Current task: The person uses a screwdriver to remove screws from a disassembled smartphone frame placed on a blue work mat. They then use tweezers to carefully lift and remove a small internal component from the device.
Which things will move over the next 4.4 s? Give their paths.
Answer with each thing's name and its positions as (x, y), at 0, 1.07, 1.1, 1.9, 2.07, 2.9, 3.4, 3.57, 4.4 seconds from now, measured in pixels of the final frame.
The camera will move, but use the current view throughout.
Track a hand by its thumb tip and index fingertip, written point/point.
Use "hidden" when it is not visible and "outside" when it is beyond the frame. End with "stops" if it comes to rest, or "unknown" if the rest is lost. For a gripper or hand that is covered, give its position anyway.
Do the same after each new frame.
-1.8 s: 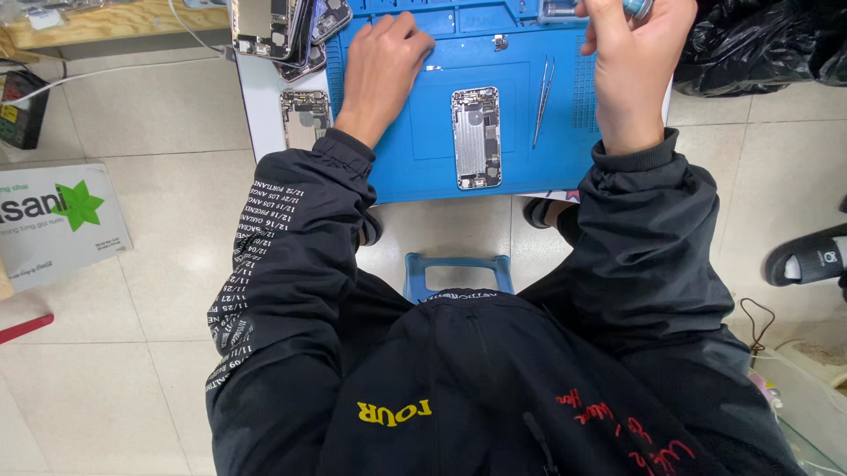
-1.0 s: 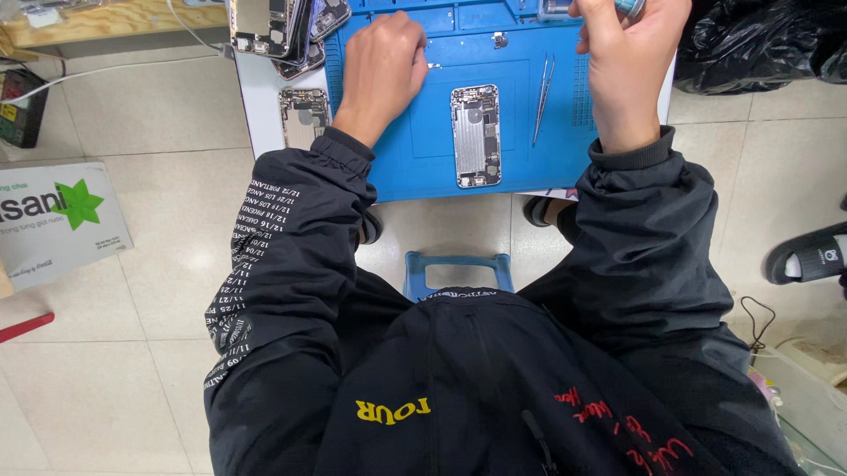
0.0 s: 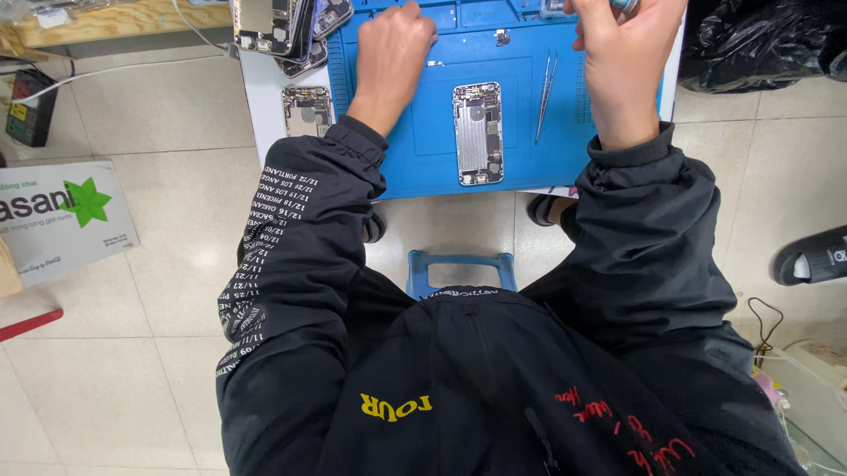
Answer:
blue precision screwdriver: (621, 5) (620, 6) (620, 5) (552, 31) (532, 34) (527, 54) (530, 52) (532, 54) (568, 61)
left hand: (422, 28)/(417, 54) (401, 15)/(413, 26) (403, 11)/(414, 17) (426, 59)/(447, 73) (414, 57)/(440, 64) (449, 69)/(475, 70) (451, 73)/(476, 64) (453, 74)/(476, 70) (482, 113)/(498, 116)
right hand: outside outside outside (548, 6)/(546, 27) (549, 14)/(507, 28) (484, 48)/(485, 55) (487, 46)/(487, 51) (489, 49)/(489, 54) (536, 59)/(530, 60)

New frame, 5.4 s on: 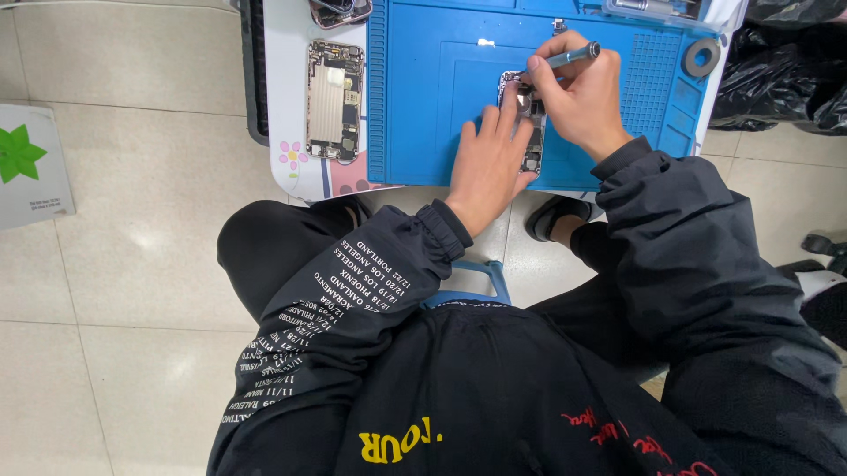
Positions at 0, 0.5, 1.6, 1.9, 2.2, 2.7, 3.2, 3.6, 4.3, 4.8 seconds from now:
blue precision screwdriver: (562, 59) (554, 61) (547, 56) (543, 52) stops
right hand: (531, 63)/(534, 58) (525, 62)/(528, 65) (515, 58)/(521, 58) (505, 62)/(520, 28) (514, 48)/(524, 40) (527, 44)/(522, 36) (519, 42)/(521, 42) (524, 39)/(524, 44) (525, 43)/(527, 40) (529, 41)/(525, 33)

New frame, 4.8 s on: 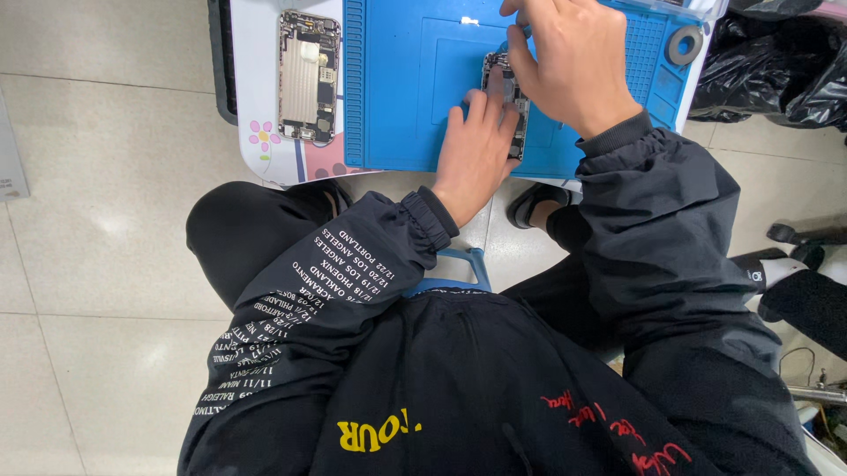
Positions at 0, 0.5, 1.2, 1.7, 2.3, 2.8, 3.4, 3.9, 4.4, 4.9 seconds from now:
blue precision screwdriver: (524, 29) hidden hidden (526, 38) hidden hidden hidden (578, 29) (596, 4) outside
right hand: (514, 20)/(510, 11) (514, 16)/(510, 9) (508, 13)/outside (508, 22)/(513, 2) (507, 24)/(514, 24) (510, 29)/(516, 25) (507, 26)/(516, 33) (550, 13)/(574, 30) outside outside

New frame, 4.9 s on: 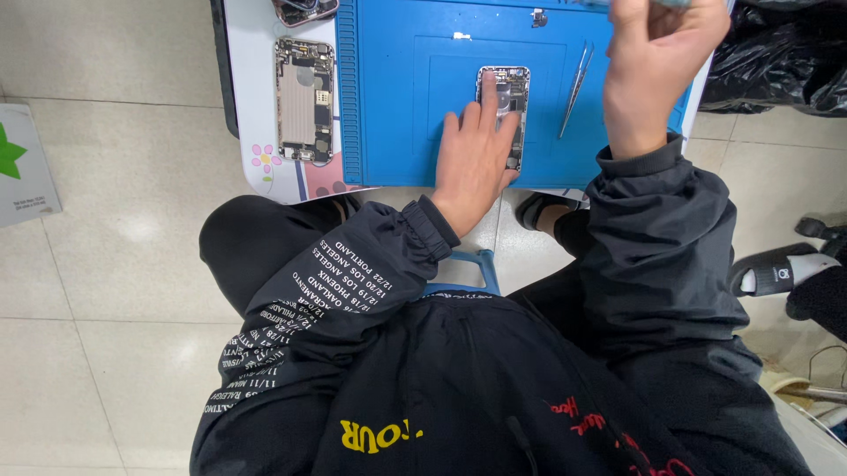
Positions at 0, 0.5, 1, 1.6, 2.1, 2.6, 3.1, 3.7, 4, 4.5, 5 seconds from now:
blue precision screwdriver: (642, 3) (691, 17) (707, 17) hidden hidden hidden hidden hidden hidden (671, 21) (668, 15)
left hand: (512, 173)/(501, 126) (514, 175)/(497, 130) (512, 176)/(500, 119) (459, 1)/(447, 21) (453, 5)/(443, 9) (454, 9)/(441, 15) (454, 5)/(441, 13) (457, 2)/(437, 11) (458, 5)/(442, 14) (454, 5)/(443, 15) (454, 14)/(442, 0)
right hand: outside/(637, 14) (763, 15)/(687, 20) (756, 4)/(685, 19) (752, 9)/(678, 22) (727, 13)/(663, 23) (709, 12)/(652, 30) (718, 11)/(653, 29) (711, 12)/(647, 32) (707, 9)/(643, 32) (712, 3)/(651, 22) outside/(653, 8)

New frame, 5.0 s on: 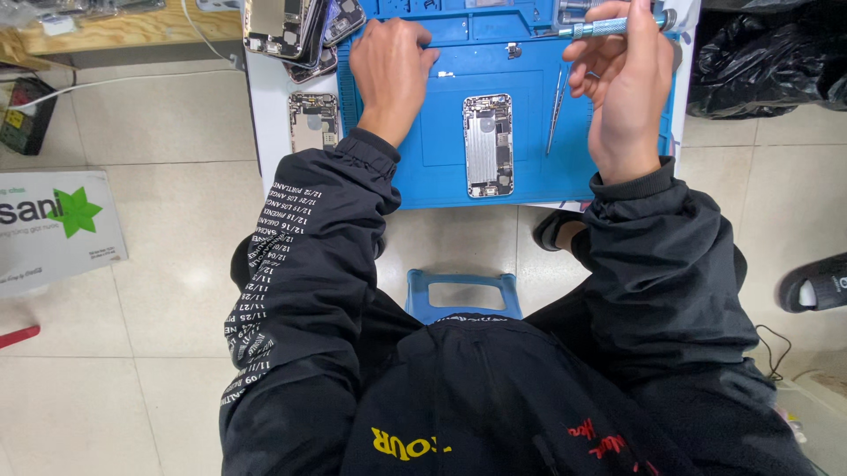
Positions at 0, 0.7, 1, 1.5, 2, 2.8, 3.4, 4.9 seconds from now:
blue precision screwdriver: (602, 26) (595, 30) (594, 29) (595, 28) (594, 29) (608, 29) (587, 30) (563, 38)
left hand: (437, 54)/(425, 43) (437, 46)/(423, 38) (435, 46)/(424, 40) (436, 40)/(427, 43) (437, 46)/(425, 43) (409, 55)/(407, 56) (399, 68)/(413, 88) (421, 99)/(421, 124)
right hand: (643, 7)/(590, 23) (634, 15)/(582, 24) (633, 13)/(580, 25) (633, 10)/(580, 22) (630, 9)/(576, 23) (637, 16)/(586, 31) (620, 16)/(565, 36) (596, 20)/(546, 32)

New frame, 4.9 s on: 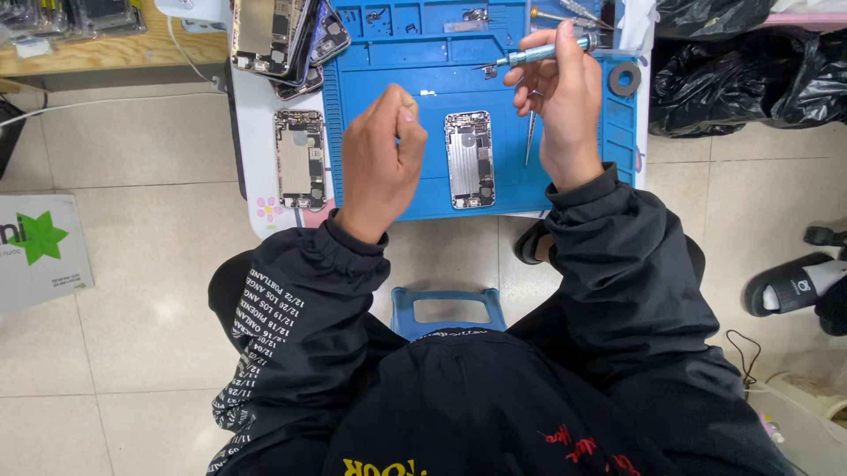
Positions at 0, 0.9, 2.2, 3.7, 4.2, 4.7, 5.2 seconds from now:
blue precision screwdriver: (537, 54) (552, 54) (540, 74) (537, 78) (542, 77) stops
left hand: (408, 109)/(408, 133) (474, 106)/(472, 109) (462, 92)/(466, 91) (466, 94)/(468, 87) stops
right hand: (566, 37)/(521, 50) (560, 23)/(525, 49) (504, 74)/(511, 75) (500, 83)/(503, 79) (506, 80)/(511, 77) stops

